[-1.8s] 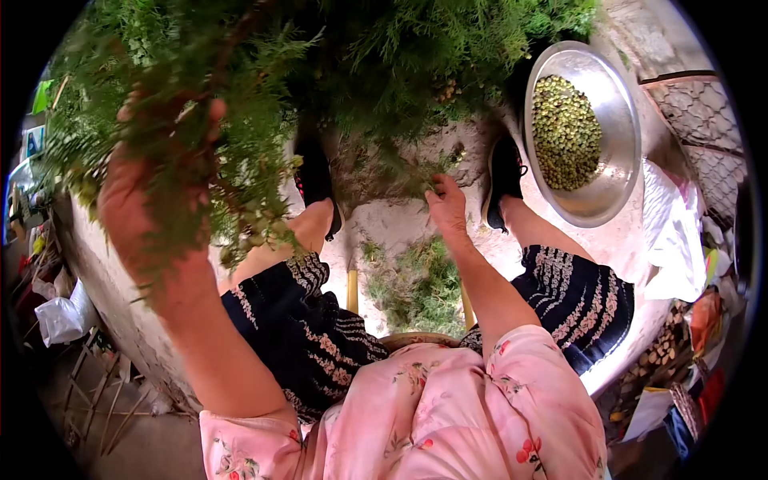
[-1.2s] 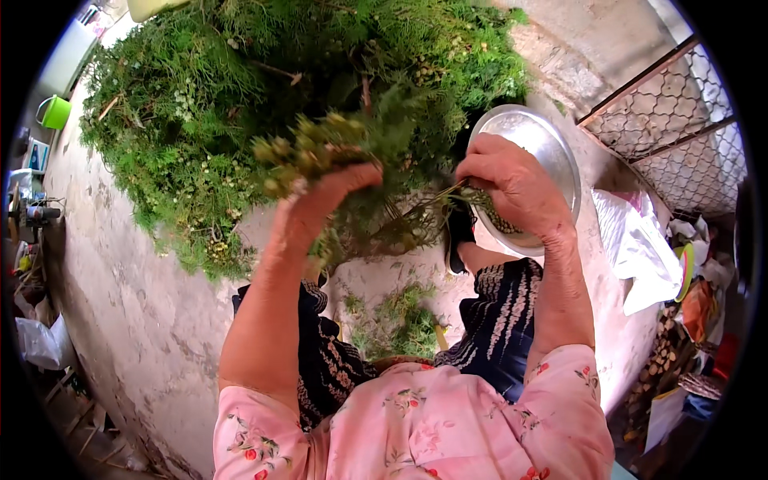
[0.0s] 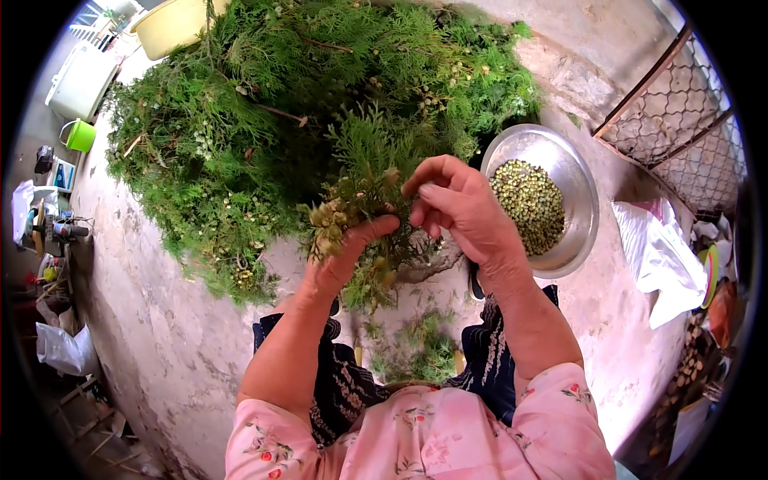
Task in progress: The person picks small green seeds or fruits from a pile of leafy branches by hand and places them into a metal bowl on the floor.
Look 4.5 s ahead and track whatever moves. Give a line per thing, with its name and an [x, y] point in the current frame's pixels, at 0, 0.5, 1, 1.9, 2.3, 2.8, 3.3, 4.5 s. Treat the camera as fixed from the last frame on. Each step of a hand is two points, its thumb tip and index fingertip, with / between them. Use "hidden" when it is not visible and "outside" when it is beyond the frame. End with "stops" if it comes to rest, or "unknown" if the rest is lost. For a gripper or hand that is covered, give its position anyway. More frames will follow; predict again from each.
leafy cypress branch with green cones: [364, 202] [372, 205] [349, 190] [361, 193] [361, 193] [349, 190] [339, 189] [360, 192]
left hand: [396, 223]/[394, 198] [400, 221]/[395, 200] [359, 188]/[364, 186] [396, 204]/[393, 202] [399, 215]/[402, 199] [385, 202]/[380, 201] [334, 179]/[344, 180] [388, 205]/[377, 183]
right hand: [421, 188]/[414, 181] [406, 181]/[407, 167] [437, 177]/[432, 174] [416, 174]/[408, 178] [420, 171]/[409, 191] [419, 183]/[407, 172] [446, 149]/[433, 152] [419, 181]/[411, 195]

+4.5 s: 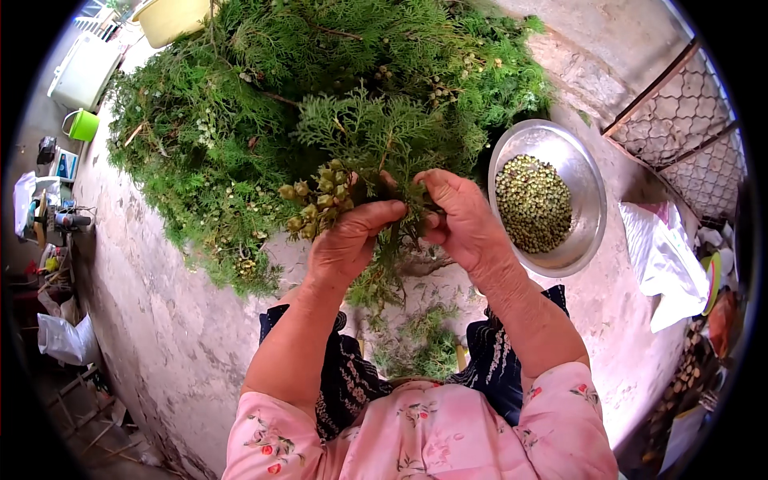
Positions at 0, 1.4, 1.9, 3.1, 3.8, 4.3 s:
leafy cypress branch with green cones: [368, 186] [357, 205] [354, 213] [396, 216] [388, 205] [390, 205]
left hand: [397, 200]/[386, 177] [361, 180]/[373, 168] [301, 163]/[329, 150] [411, 204]/[408, 182] [391, 190]/[392, 188] [402, 195]/[399, 191]
right hand: [430, 177]/[422, 190] [464, 243]/[462, 241] [392, 266]/[390, 246] [431, 189]/[440, 149] [423, 189]/[413, 182] [419, 189]/[413, 193]

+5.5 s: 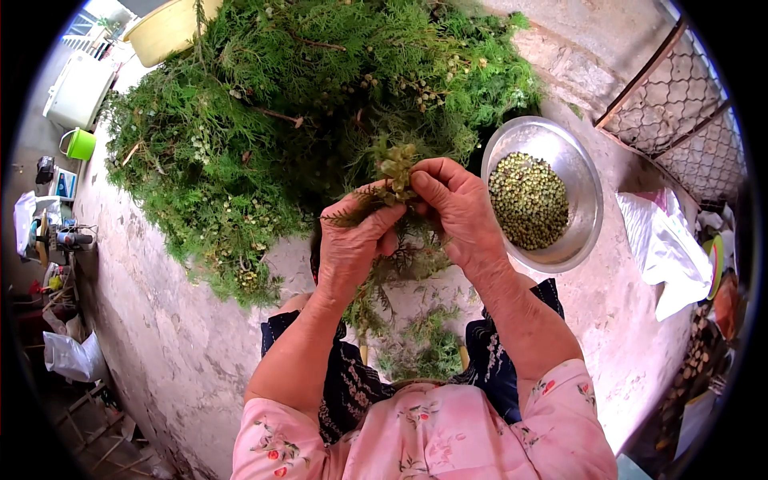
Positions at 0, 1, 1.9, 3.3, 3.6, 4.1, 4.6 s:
leafy cypress branch with green cones: [391, 198] [385, 196] [369, 213] [431, 243] [431, 288] [428, 300] [418, 310]
left hand: [399, 209]/[397, 187] [379, 194]/[385, 186] [385, 196]/[379, 192] [432, 279]/[454, 258] [463, 291]/[464, 286] [437, 313]/[449, 307] [434, 294]/[436, 295]
right hand: [416, 174]/[412, 175] [417, 175]/[409, 167] [406, 202]/[399, 187] [458, 225]/[452, 225] [469, 271]/[463, 263] [463, 293]/[454, 286] [455, 302]/[448, 290]

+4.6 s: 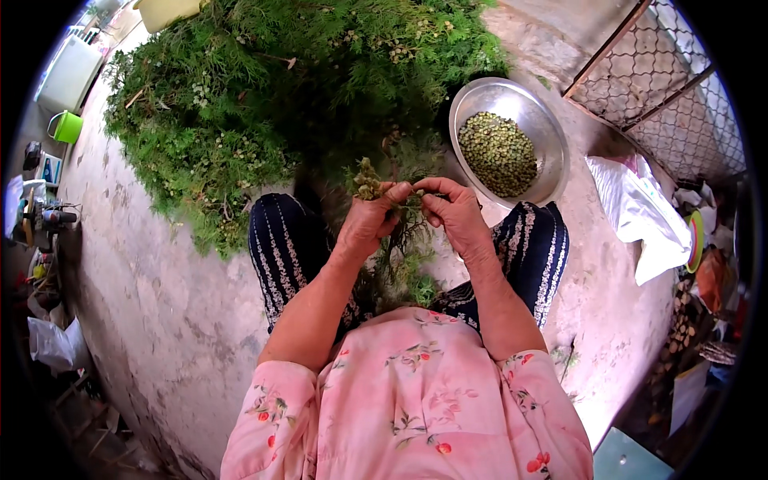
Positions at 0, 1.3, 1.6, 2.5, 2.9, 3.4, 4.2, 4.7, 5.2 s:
leafy cypress branch with green cones: [391, 206] [405, 214] [392, 203] [412, 212] [410, 210] [402, 209] [394, 205] [389, 208] [408, 202]
left hand: [405, 187]/[407, 192] [415, 208]/[410, 201] [410, 193]/[406, 188] [435, 229]/[435, 215] [410, 199]/[411, 198] [410, 195]/[413, 198] [408, 189]/[406, 183] [412, 203]/[406, 203] [413, 198]/[410, 194]
right hand: [425, 198]/[418, 188] [415, 213]/[413, 209] [490, 162]/[482, 157] [420, 193]/[410, 172] [444, 167]/[447, 160] [413, 197]/[415, 180] [422, 192]/[423, 188] [429, 183]/[423, 175] [413, 190]/[414, 181]

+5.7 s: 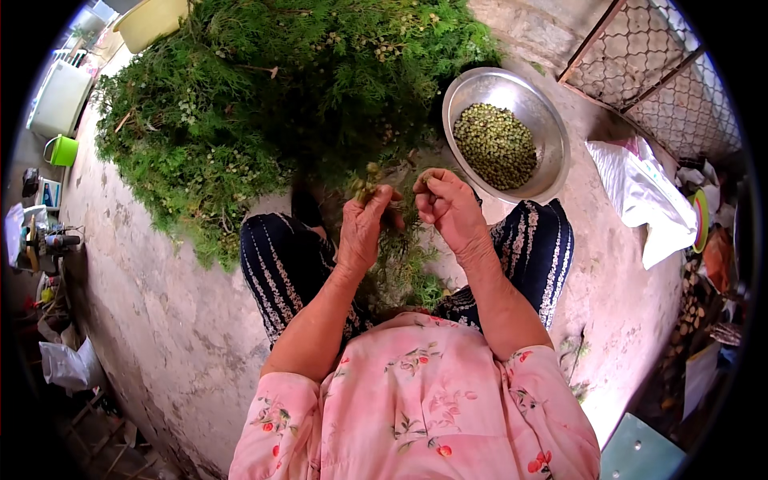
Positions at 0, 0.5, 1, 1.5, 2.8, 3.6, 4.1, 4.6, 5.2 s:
leafy cypress branch with green cones: [386, 206] [392, 203] [394, 204] [392, 208] [396, 213] [395, 212] [394, 223] [400, 217] [410, 212]
left hand: [388, 189]/[399, 200] [390, 194]/[400, 209] [400, 196]/[406, 207] [389, 194]/[391, 198] [402, 215]/[400, 223] [395, 208]/[395, 211] [401, 212]/[397, 217] [404, 213]/[401, 217] [403, 212]/[398, 222]
right hand: [431, 182]/[425, 178] [429, 178]/[419, 173] [411, 186]/[409, 182] [411, 193]/[404, 188] [404, 194]/[398, 193] [429, 176]/[421, 185] [394, 216]/[394, 200] [432, 177]/[420, 185] [564, 137]/[548, 138]

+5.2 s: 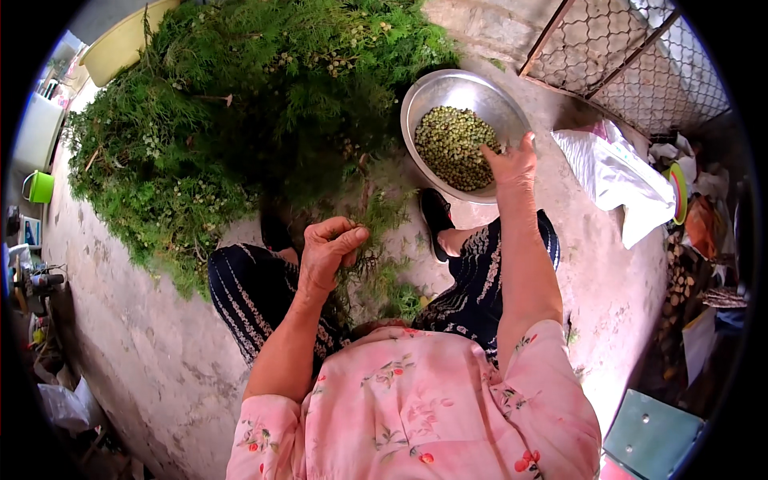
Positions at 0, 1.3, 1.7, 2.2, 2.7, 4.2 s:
leafy cypress branch with green cones: [372, 228] [366, 202] [351, 209] [352, 219] [350, 226] [352, 240]
left hand: [365, 229]/[360, 239] [349, 223]/[333, 198] [356, 220]/[354, 210] [349, 218]/[352, 213] [357, 224]/[360, 221] [382, 247]/[385, 252]
right hand: [527, 133]/[512, 135] [381, 216]/[374, 205] [366, 232]/[363, 227] [387, 205]/[386, 197] [367, 213]/[361, 213] [428, 170]/[415, 172]

